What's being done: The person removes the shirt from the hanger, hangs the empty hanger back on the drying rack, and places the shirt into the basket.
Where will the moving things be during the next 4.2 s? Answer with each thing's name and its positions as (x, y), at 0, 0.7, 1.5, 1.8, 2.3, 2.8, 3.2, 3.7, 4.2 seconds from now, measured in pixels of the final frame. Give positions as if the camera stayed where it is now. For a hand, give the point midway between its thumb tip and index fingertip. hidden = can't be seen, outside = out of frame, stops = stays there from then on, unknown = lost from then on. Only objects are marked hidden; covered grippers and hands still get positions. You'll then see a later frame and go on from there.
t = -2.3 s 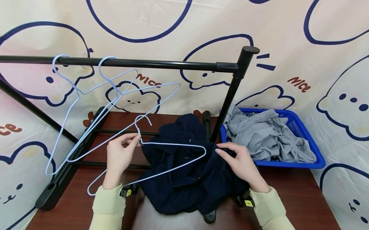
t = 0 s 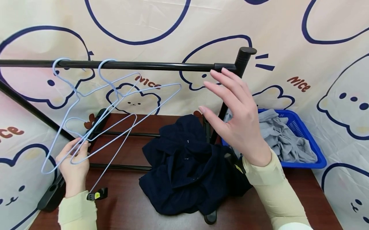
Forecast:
light blue wire hanger: (99, 152) (98, 153) (75, 144) (63, 138) (48, 122) (48, 108) (57, 111) (60, 112) (59, 115)
left hand: (82, 139) (80, 140) (50, 134) (37, 126) (14, 104) (12, 86) (30, 89) (29, 88) (18, 85)
right hand: (199, 97) (183, 68) (185, 64) stops

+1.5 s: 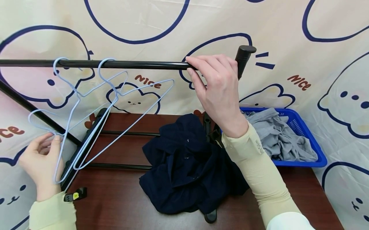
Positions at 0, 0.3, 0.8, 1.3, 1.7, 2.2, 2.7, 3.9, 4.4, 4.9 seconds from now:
light blue wire hanger: (75, 144) (63, 138) (47, 122) (47, 108) (56, 110) (59, 112) (56, 115) stops
left hand: (50, 133) (38, 125) (14, 104) (12, 86) (30, 88) (29, 88) (18, 85) (78, 121) (103, 138) (127, 142)

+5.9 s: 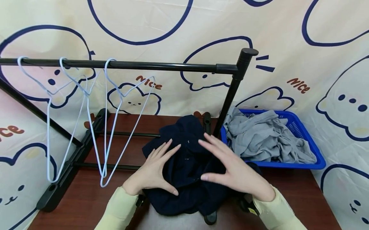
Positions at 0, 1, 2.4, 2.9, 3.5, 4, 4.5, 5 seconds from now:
navy blue shirt: (190, 168) (194, 169) (196, 169) (196, 165) (218, 145) (266, 129) (295, 114) (272, 130)
left hand: (175, 167) (185, 150) (189, 163) (191, 163) (209, 152) (257, 134) (288, 114) (262, 120)
right hand: (198, 157) (201, 176) (206, 167) (210, 166) (237, 149) (301, 130) unknown

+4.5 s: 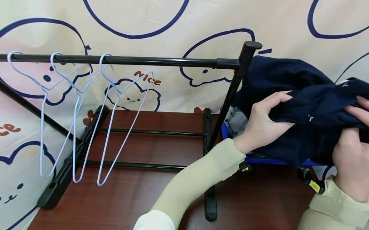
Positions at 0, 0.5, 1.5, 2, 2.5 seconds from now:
navy blue shirt: (300, 112) (274, 127) (265, 129) stops
left hand: (292, 112) (264, 117) (251, 136) (250, 136) (250, 131)

